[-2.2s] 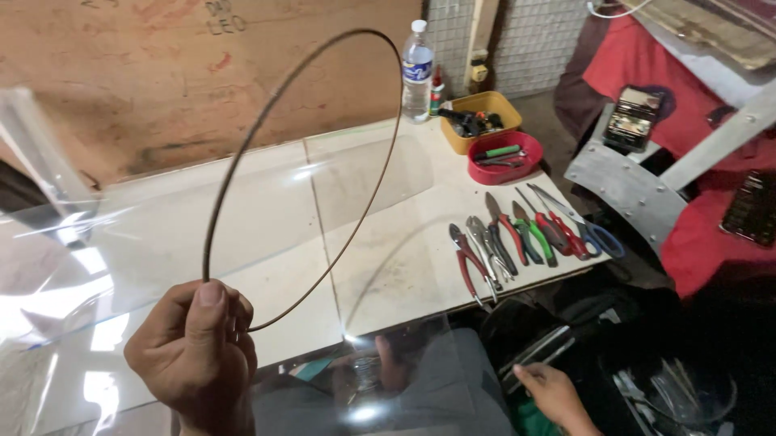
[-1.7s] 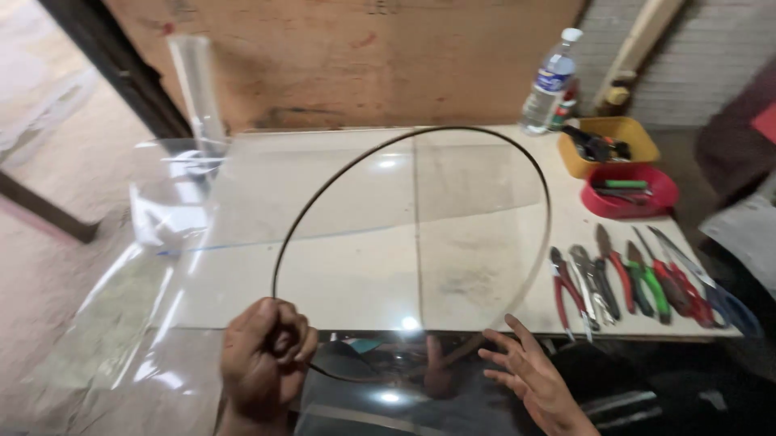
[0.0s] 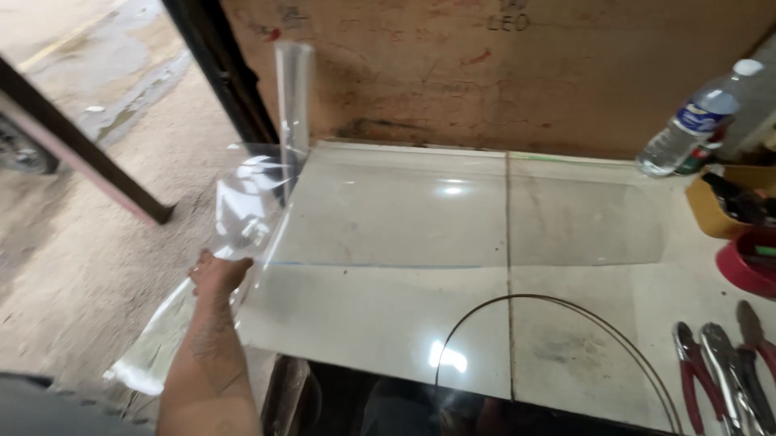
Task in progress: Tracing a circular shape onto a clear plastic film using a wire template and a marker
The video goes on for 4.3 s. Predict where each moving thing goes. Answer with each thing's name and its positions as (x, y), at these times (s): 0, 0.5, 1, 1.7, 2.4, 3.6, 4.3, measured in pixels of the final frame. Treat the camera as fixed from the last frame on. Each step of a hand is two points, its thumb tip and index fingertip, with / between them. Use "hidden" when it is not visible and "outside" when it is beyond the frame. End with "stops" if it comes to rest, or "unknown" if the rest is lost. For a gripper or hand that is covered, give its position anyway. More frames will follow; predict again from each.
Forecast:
brown wire ring: hidden hidden (537, 396) (739, 336) (441, 376) (491, 322) (504, 321)
clear plastic film sheet: (376, 266) (374, 271) (369, 292) (347, 321) (307, 327) (355, 284) (373, 272)
left hand: (256, 259)/(206, 257) (276, 267)/(253, 257) (376, 422)/(383, 427) (230, 435)/(225, 418) outside/(212, 425) (378, 404)/(381, 393) (335, 384)/(340, 383)

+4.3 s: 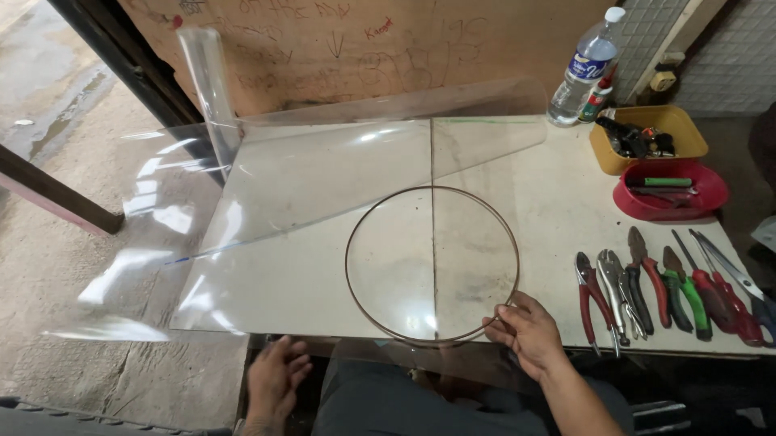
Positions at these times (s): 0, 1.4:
brown wire ring: (432, 263) (449, 241)
clear plastic film sheet: (297, 230) (309, 214)
left hand: (283, 341)/(290, 340) (270, 315)/(275, 315)
right hand: (504, 310)/(507, 297) (528, 363)/(529, 345)

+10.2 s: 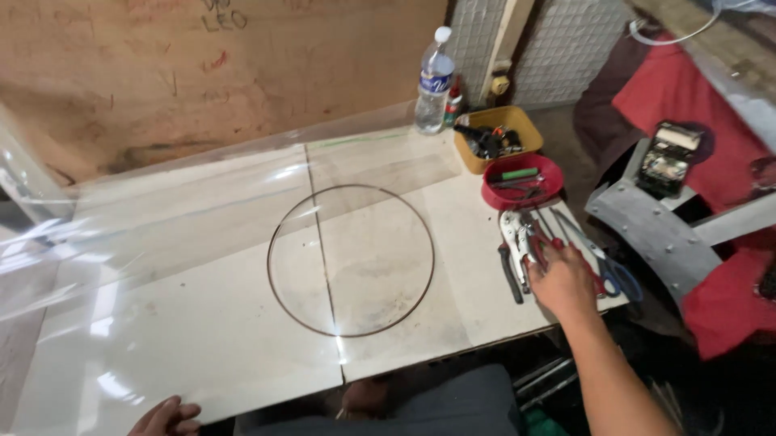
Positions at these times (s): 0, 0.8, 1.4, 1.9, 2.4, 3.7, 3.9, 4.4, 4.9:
clear plastic film sheet: (212, 272) (230, 269) (232, 271) (238, 273) (226, 273) (224, 268) (217, 265) (201, 271) (204, 273)
right hand: (532, 266)/(548, 250) (464, 331)/(454, 312) (479, 330)/(472, 317) (487, 336)/(480, 323) (492, 339)/(483, 322) (448, 325)/(452, 304) (444, 326)/(448, 303) (429, 329)/(433, 305) (433, 364)/(428, 321)

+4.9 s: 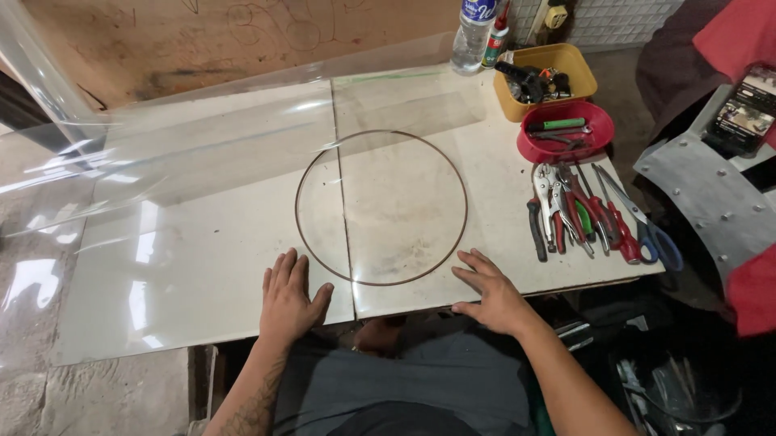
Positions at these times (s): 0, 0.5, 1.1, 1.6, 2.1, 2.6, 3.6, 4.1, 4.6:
brown wire ring: (381, 207) (381, 207) (363, 214) (353, 217) stops
right hand: (454, 312)/(453, 269) (454, 312)/(451, 269) (438, 284)/(448, 271) (430, 260)/(444, 257) (433, 259)/(445, 248) (435, 257)/(448, 257) (444, 253)/(449, 249) stops

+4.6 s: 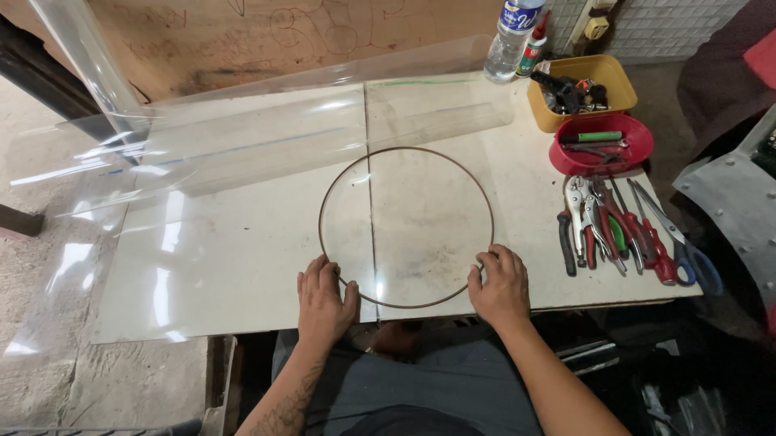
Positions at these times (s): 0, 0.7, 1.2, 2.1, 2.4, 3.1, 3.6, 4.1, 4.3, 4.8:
clear plastic film sheet: (261, 208) (261, 208) (261, 208) (251, 211) (245, 211) (249, 207) (259, 211) stops
left hand: (354, 285)/(335, 264) (355, 286)/(336, 267) (334, 225)/(316, 210) (333, 187)/(311, 167) (332, 192)/(311, 173) (331, 257)/(314, 244) (331, 256)/(316, 244) stops

